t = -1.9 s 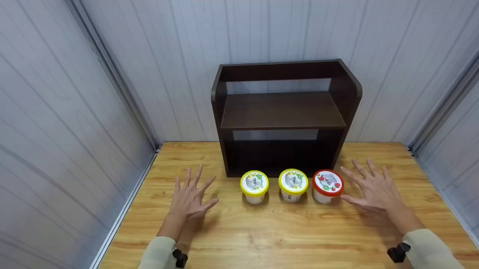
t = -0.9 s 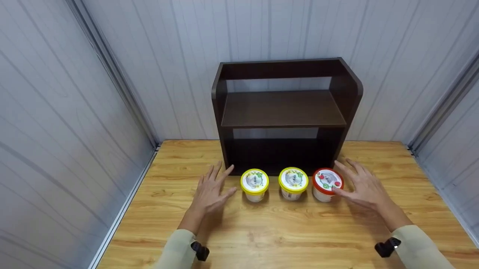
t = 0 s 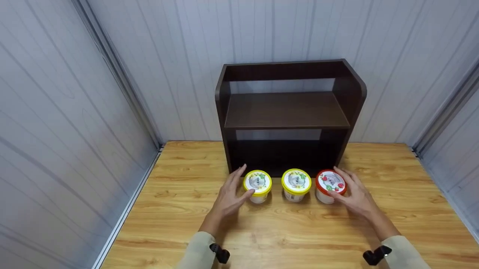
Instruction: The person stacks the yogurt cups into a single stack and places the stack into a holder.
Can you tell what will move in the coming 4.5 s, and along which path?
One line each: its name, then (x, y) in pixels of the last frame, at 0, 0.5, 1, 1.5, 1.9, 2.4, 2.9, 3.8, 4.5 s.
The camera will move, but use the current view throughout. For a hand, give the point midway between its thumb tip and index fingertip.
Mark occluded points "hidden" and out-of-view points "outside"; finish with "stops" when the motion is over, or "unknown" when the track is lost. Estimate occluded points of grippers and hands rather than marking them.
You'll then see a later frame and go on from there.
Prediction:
yogurt cup with red lid: (330, 186) (330, 186) (330, 186) (330, 186) (330, 186) (333, 181) (334, 176) (329, 167) (315, 165)
right hand: (329, 179) (328, 180) (327, 181) (327, 181) (327, 181) (329, 176) (330, 170) (326, 162) (311, 160)

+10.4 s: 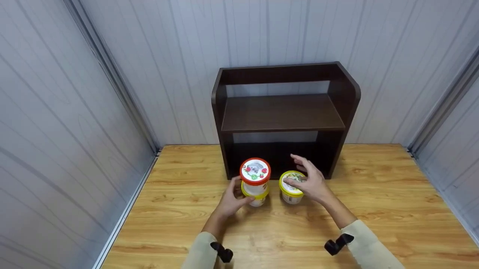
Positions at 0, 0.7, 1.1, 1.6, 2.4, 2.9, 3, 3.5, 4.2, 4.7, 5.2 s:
yogurt cup with yellow lid: (293, 187) (293, 187) (293, 187) (293, 187) (293, 187) (293, 187) (293, 186) (291, 181) (291, 178) (294, 174) (293, 165)
right hand: (286, 166) (291, 174) (292, 179) (290, 183) (289, 185) (289, 185) (289, 185) (287, 180) (286, 177) (289, 173) (289, 164)

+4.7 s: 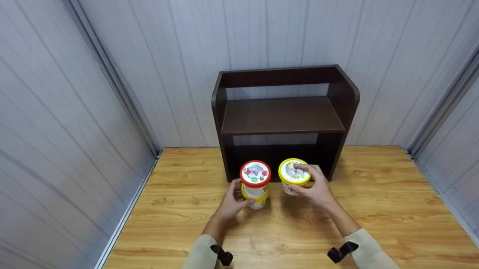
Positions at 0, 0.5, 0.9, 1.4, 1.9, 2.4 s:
yogurt cup with yellow lid: (294, 176) (293, 168) (290, 160) (283, 155) (273, 155) (263, 155)
right hand: (289, 175) (289, 167) (286, 158) (279, 154) (269, 153) (258, 153)

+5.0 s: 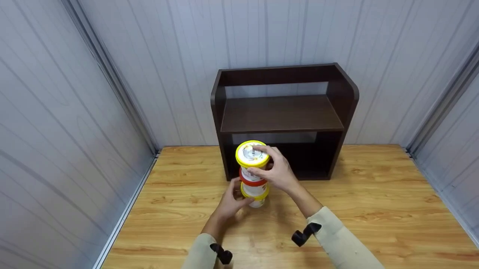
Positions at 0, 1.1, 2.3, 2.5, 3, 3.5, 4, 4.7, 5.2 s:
right hand: (248, 157) (267, 157) (274, 178) (273, 182) (267, 187) (262, 188) stops

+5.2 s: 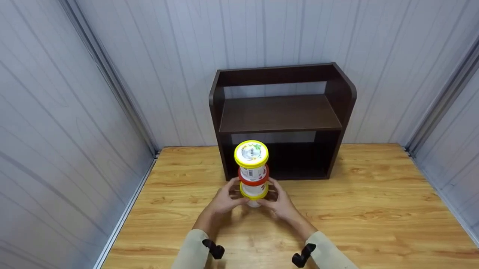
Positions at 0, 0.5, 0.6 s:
left hand: (244, 186) (239, 184) (236, 181)

